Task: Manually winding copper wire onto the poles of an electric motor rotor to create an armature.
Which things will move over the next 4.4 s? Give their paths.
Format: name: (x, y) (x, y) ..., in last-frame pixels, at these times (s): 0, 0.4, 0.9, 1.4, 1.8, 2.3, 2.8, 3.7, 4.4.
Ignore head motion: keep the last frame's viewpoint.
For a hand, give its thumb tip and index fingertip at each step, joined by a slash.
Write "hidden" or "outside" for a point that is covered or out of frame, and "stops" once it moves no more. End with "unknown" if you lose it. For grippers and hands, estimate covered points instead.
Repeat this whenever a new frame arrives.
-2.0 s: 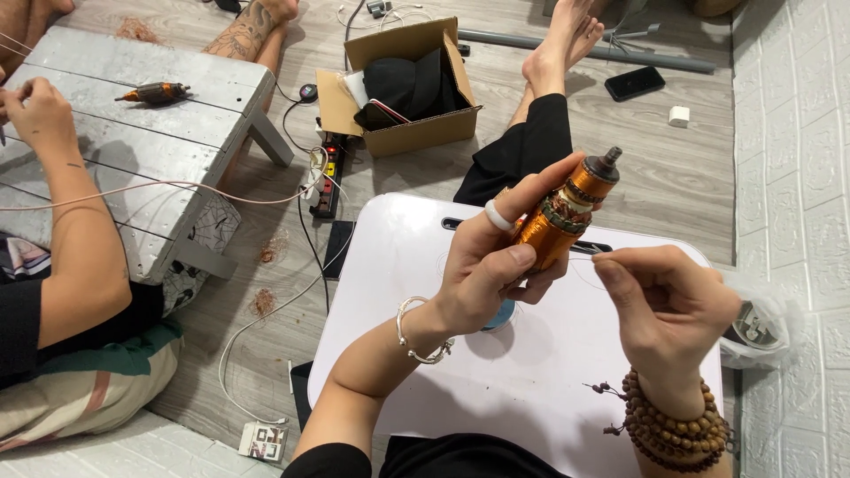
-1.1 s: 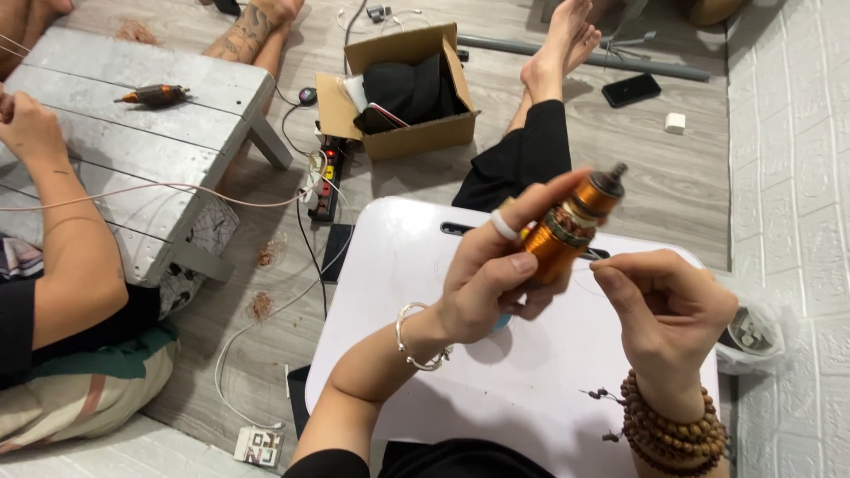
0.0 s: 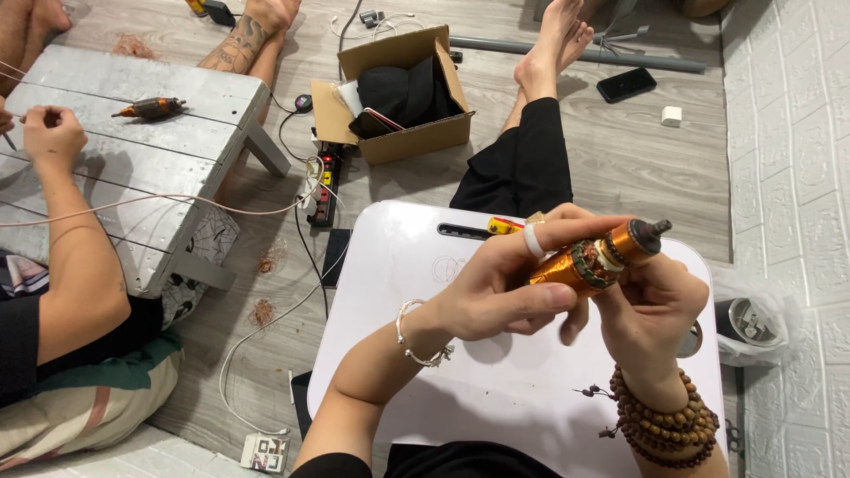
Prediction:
copper-wound motor rotor: (588, 263) (591, 251) (592, 239) (594, 235) (596, 234) (595, 239) (599, 242) (600, 245) (608, 237)
left hand: (569, 300)/(619, 220) (557, 252)/(605, 207) (556, 257)/(606, 209) (570, 287)/(604, 203) (571, 279)/(606, 199) (573, 285)/(607, 219) (575, 288)/(610, 222) (569, 290)/(611, 222) (585, 279)/(615, 195)
right hand: (592, 275)/(600, 268) (588, 272)/(600, 267) (589, 271)/(597, 261) (599, 265)/(608, 258) (601, 265)/(610, 256) (594, 275)/(611, 269) (598, 279)/(614, 267) (601, 283)/(615, 277) (611, 275)/(621, 276)

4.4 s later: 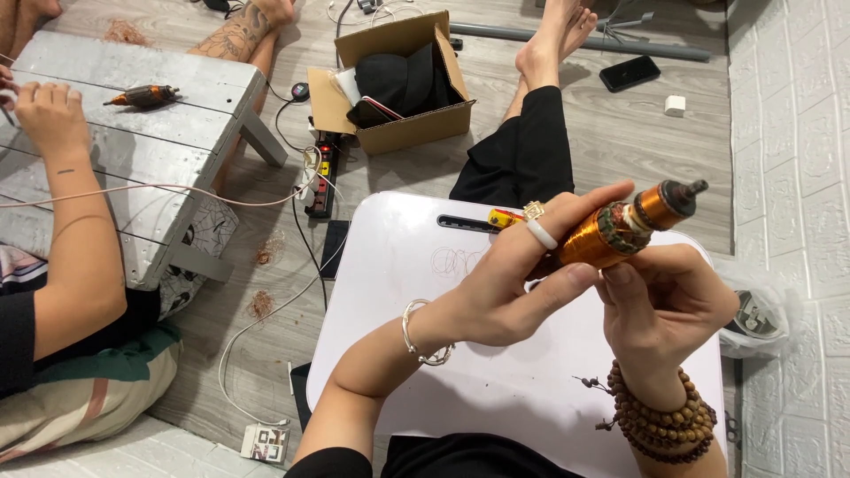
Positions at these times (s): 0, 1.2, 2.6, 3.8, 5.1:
copper-wound motor rotor: (615, 231) (604, 215) (612, 227) stops
left hand: (591, 274)/(623, 188) (568, 258)/(608, 187) (584, 278)/(628, 193) (580, 279)/(615, 202) (565, 263)/(616, 189)
right hand: (617, 270)/(626, 271) (600, 256)/(609, 248) (608, 265)/(614, 256) (610, 269)/(615, 258) (607, 261)/(615, 254)

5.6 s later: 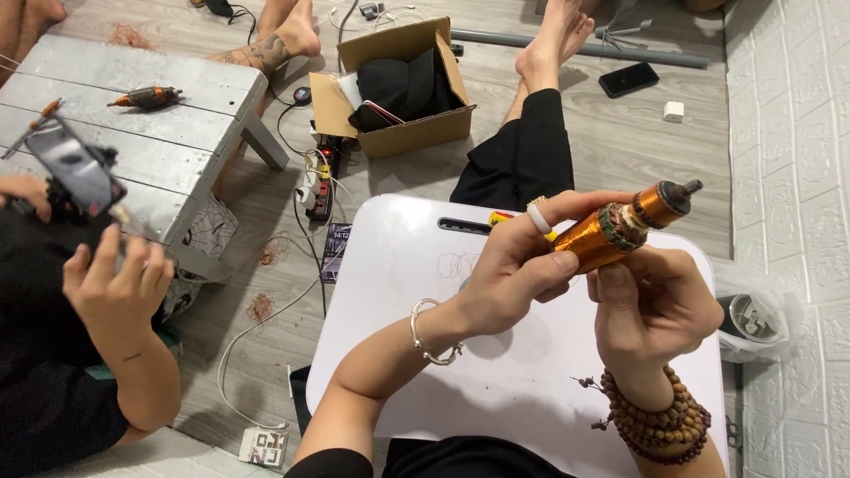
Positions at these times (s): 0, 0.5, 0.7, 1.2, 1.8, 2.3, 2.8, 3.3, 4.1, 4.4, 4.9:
copper-wound motor rotor: (612, 231) (622, 222) (613, 221) (614, 229) (604, 228) (608, 230) (611, 231) (611, 228) (610, 236) (610, 239) (595, 240)
left hand: (571, 271)/(616, 197) (576, 256)/(625, 191) (573, 263)/(618, 192) (573, 262)/(614, 200) (568, 270)/(610, 193) (579, 272)/(616, 197) (566, 275)/(618, 197) (577, 272)/(616, 195) (578, 279)/(615, 203) (576, 284)/(616, 204) (573, 289)/(601, 201)

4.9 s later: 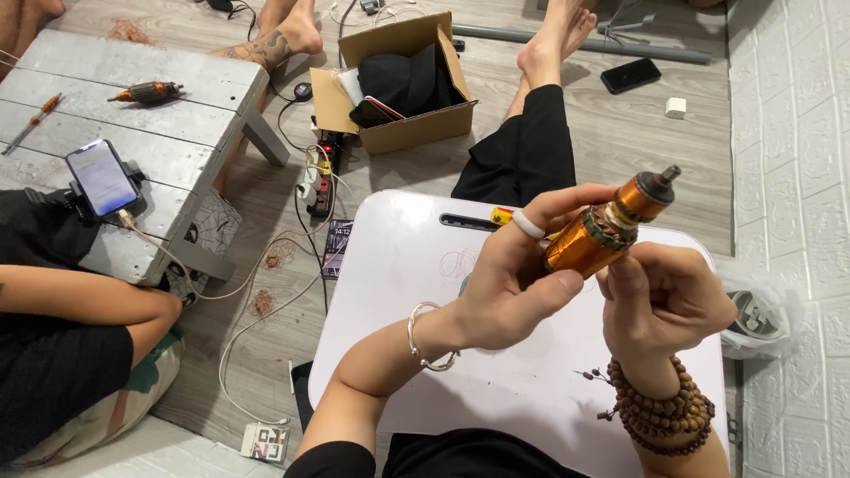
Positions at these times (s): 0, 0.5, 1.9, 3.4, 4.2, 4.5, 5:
copper-wound motor rotor: (603, 232) (606, 237) (598, 234) (616, 220) (607, 217) (612, 202) (613, 210)
left hand: (580, 283)/(610, 192) (578, 290)/(610, 201) (565, 283)/(604, 198) (568, 249)/(619, 181) (573, 255)/(616, 180) (574, 232)/(616, 165) (575, 236)/(618, 175)
right hand: (626, 262)/(630, 259) (625, 272)/(630, 268) (613, 273)/(614, 269) (617, 260)/(626, 259) (607, 252)/(618, 250) stops

